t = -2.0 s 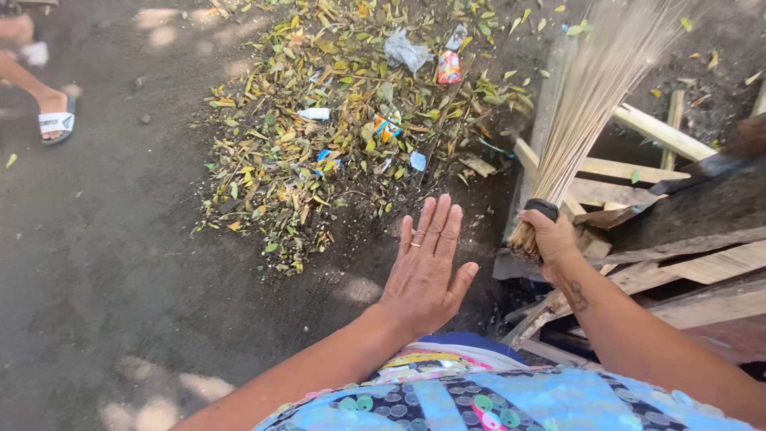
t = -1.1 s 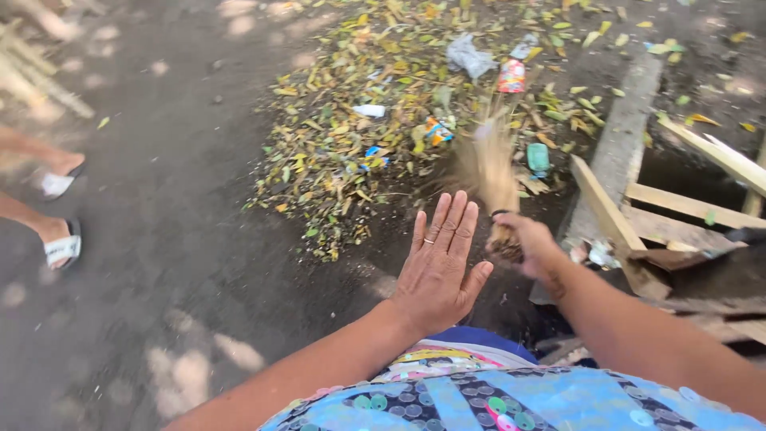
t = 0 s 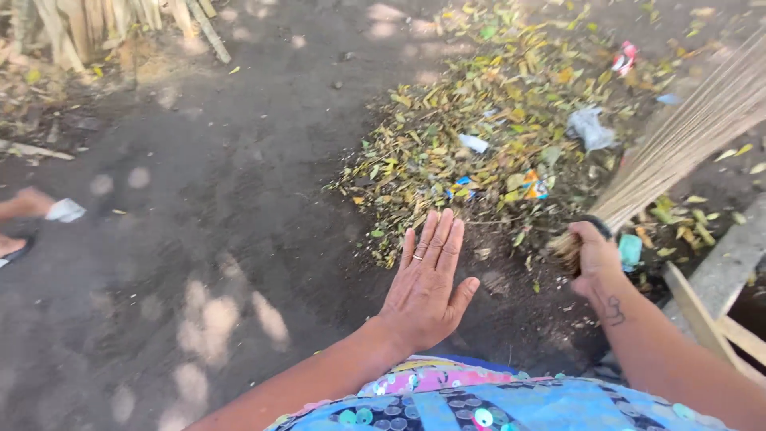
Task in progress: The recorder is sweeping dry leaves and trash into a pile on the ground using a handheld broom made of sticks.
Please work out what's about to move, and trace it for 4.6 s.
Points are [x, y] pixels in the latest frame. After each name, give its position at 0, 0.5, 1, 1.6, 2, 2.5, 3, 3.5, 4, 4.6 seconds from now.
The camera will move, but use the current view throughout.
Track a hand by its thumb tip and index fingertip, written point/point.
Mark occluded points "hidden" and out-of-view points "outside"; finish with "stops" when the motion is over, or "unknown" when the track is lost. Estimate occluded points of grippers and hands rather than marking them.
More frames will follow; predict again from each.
stick broom: [652, 168] [349, 287] [502, 165] [355, 231] [436, 177] [604, 79] [455, 210] [612, 54] [344, 179] [513, 76]
pile of dry leaves and litter: [509, 132] [445, 143] [484, 113] [485, 85] [484, 94] [513, 79] [590, 58] [549, 48] [460, 48] [468, 68]
left hand: [474, 282]/[457, 221] [444, 278]/[432, 216] [438, 222]/[411, 169] [446, 187]/[413, 144] [438, 187]/[402, 145] [492, 162]/[462, 114] [573, 156]/[557, 102] [532, 137]/[518, 83] [434, 143]/[422, 91] [412, 136]/[398, 86]
right hand: [574, 224]/[580, 225] [429, 288]/[417, 282] [478, 199]/[479, 204] [416, 189]/[405, 183] [451, 170]/[445, 175] [523, 139]/[523, 144] [516, 204]/[494, 208] [533, 141]/[530, 147] [429, 144]/[416, 135] [463, 147]/[463, 152]

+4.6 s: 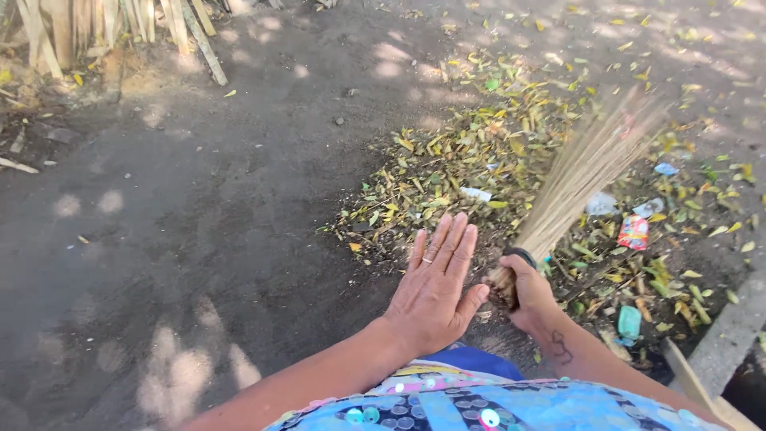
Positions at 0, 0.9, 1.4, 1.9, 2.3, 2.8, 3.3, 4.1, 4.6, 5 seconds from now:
stick broom: [569, 192] [483, 244] [649, 120] [454, 257] [555, 207] [672, 124] [452, 266] [528, 141] [418, 195] [525, 120]
pile of dry leaves and litter: [527, 186] [557, 161] [579, 149] [638, 140] [594, 150] [620, 136] [652, 116] [652, 116] [545, 107] [502, 114]
small white plastic bottle: [475, 194] [475, 194] [518, 166] [487, 176] stops
left hand: [483, 289]/[469, 227] [514, 238]/[489, 184] [545, 216]/[521, 163] [587, 221]/[570, 164] [581, 214]/[562, 161] [597, 201]/[578, 147] [624, 210]/[605, 157] [601, 193]/[582, 139] [496, 183]/[477, 136] [445, 169]/[429, 123]
right hand: [506, 258]/[504, 261] [481, 241]/[474, 248] [576, 161]/[574, 165] [516, 222]/[480, 234] [568, 215]/[564, 221] [595, 164]/[590, 168] [526, 250]/[506, 253] [531, 179]/[500, 184] [465, 198]/[457, 196] [470, 175]/[470, 179]

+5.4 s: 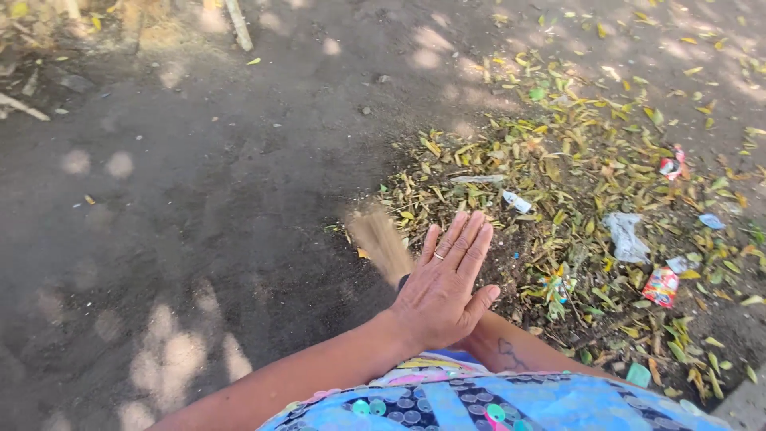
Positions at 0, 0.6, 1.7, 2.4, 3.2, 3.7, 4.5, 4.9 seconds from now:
stick broom: [389, 251] [538, 199] [487, 222] [622, 133] [467, 175] [474, 107] [568, 119] [461, 110]
pile of dry leaves and litter: [563, 198] [604, 177] [626, 163] [654, 149] [546, 118] [521, 78] [584, 116] [622, 66]
small white plastic bottle: [517, 202] [551, 199] [539, 180] stops
left hand: [494, 291]/[485, 225] [529, 245]/[514, 183] [537, 226]/[519, 172] [577, 217]/[557, 161] [435, 169]/[429, 120] [429, 161]/[426, 108] [470, 143]/[457, 93] [524, 144]/[519, 90]
right hand: [466, 249]/[452, 229] [522, 222]/[517, 226] [489, 215]/[476, 211] [545, 173]/[543, 175] [480, 178]/[476, 183] [436, 151]/[422, 150] [526, 134]/[523, 139] [494, 156]/[478, 148]

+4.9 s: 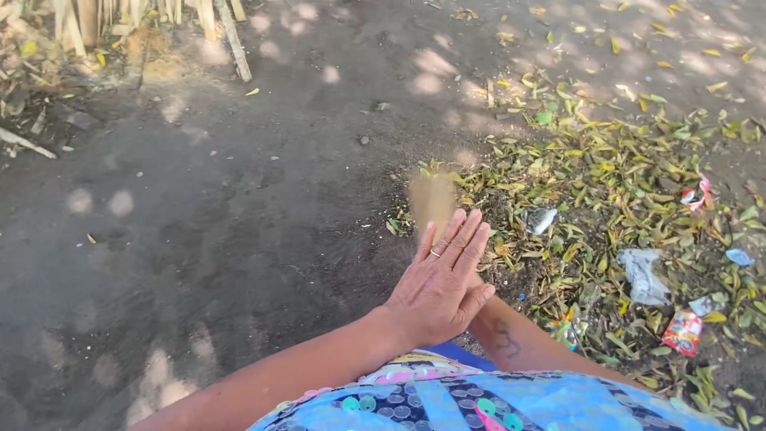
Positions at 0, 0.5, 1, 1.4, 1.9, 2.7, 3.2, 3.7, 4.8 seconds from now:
stick broom: [433, 210] [500, 199] [410, 236] [614, 291] [526, 360] [660, 247] [510, 243] [459, 145] [656, 122]
pile of dry leaves and litter: [604, 215] [568, 205] [540, 218] [591, 235] [719, 313] [664, 256] [571, 182] [531, 125] [643, 161]
left hand: [490, 291]/[484, 225] [422, 274]/[406, 213] [448, 322]/[457, 256] [483, 366]/[497, 297] outside/[664, 389] [577, 372]/[579, 303] [442, 266]/[459, 210] [450, 224]/[468, 167] [557, 164]/[555, 103]
right hand: [468, 267]/[454, 250] [482, 220]/[481, 224] [464, 273]/[448, 255] [546, 315]/[542, 318] outside/[652, 377] [564, 316]/[560, 316] [517, 251]/[514, 255] [458, 179]/[448, 164] [582, 130]/[570, 136]

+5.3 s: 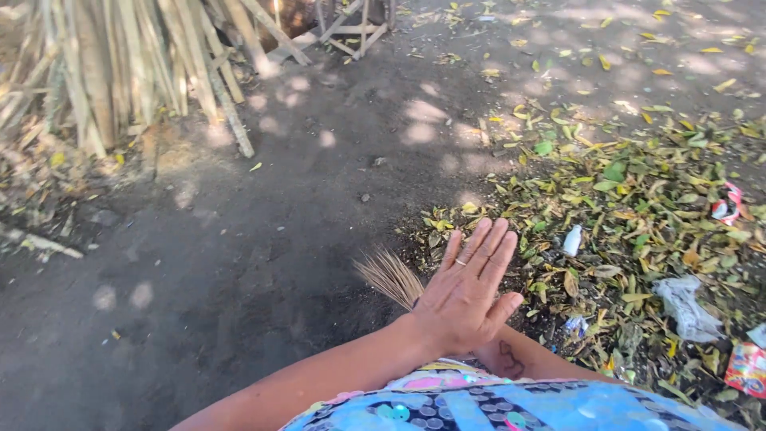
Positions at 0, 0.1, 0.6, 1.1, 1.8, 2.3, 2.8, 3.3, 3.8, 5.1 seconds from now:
stick broom: [399, 284] [412, 276] [639, 189] [336, 273] [460, 172] [577, 334] [607, 290] outside [639, 289] [731, 393]
pile of dry leaves and litter: [628, 233] [624, 227] [597, 199] [522, 193] [522, 193] [603, 199] [744, 223] outside outside outside
orange and blue snack wrapper: [613, 365] [613, 365] [613, 365] [613, 365] [613, 365] [613, 365] [650, 379] [759, 419] outside [745, 413]
left hand: [519, 300]/[510, 233] [510, 294]/[504, 229] [476, 258]/[474, 199] [422, 255]/[425, 200] [409, 248]/[421, 194] [537, 318]/[565, 260] [731, 430]/outside outside outside outside
right hand: [494, 268]/[480, 220] [513, 278]/[504, 224] [532, 236]/[534, 240] [437, 243]/[421, 230] [429, 224]/[423, 212] [579, 338]/[571, 339] [654, 397]/[624, 384] outside [684, 373]/[654, 346] outside/[695, 421]

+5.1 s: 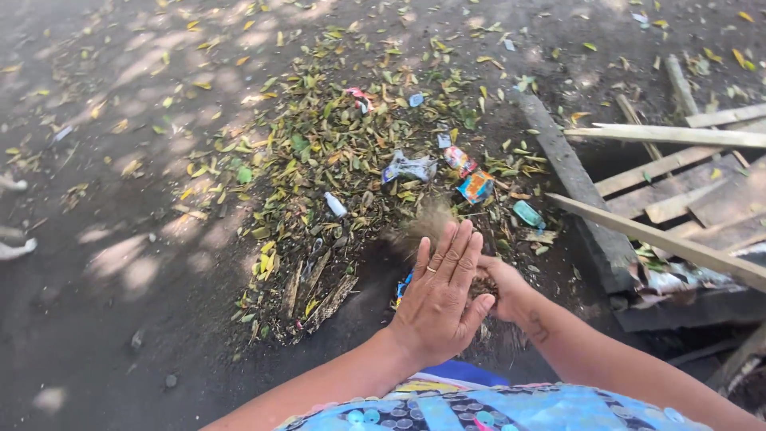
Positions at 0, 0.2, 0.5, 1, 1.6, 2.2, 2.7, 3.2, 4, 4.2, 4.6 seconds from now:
stick broom: [443, 233] [457, 182] [291, 277] [199, 346] outside [262, 185] [108, 373] [223, 236] [163, 345] [289, 222] [296, 127]
pile of dry leaves and litter: [347, 168] [334, 168] [279, 184] [184, 245] [127, 251] [253, 169] [125, 213] [205, 196] [129, 224] [231, 170] [230, 158]
small white plastic bottle: [335, 205] [335, 205] [335, 205] [335, 205] [335, 205] [335, 205] [335, 205] [335, 205] [335, 205] [270, 234] hidden
flat piece of wood: [332, 302] [332, 302] [332, 302] [332, 302] [332, 302] [332, 302] [332, 302] [332, 302] [301, 281] [287, 272] hidden
left hand: [487, 300]/[473, 236] [465, 293]/[448, 230] [385, 302]/[361, 240] [202, 405]/[159, 353] [175, 370]/[119, 329] [201, 313]/[141, 283] [162, 335]/[97, 302] [80, 396]/[21, 363] [169, 332]/[124, 287] [187, 316]/[140, 277] [245, 275]/[202, 234]
right hand: [467, 255]/[453, 265] [439, 264]/[423, 260] [367, 285]/[356, 263] [242, 369]/[227, 354] [127, 387]/[139, 366] [276, 234]/[287, 236] [159, 318]/[155, 312] [225, 246]/[234, 248] [205, 329]/[192, 310] [292, 231]/[298, 231] [301, 214]/[305, 216]

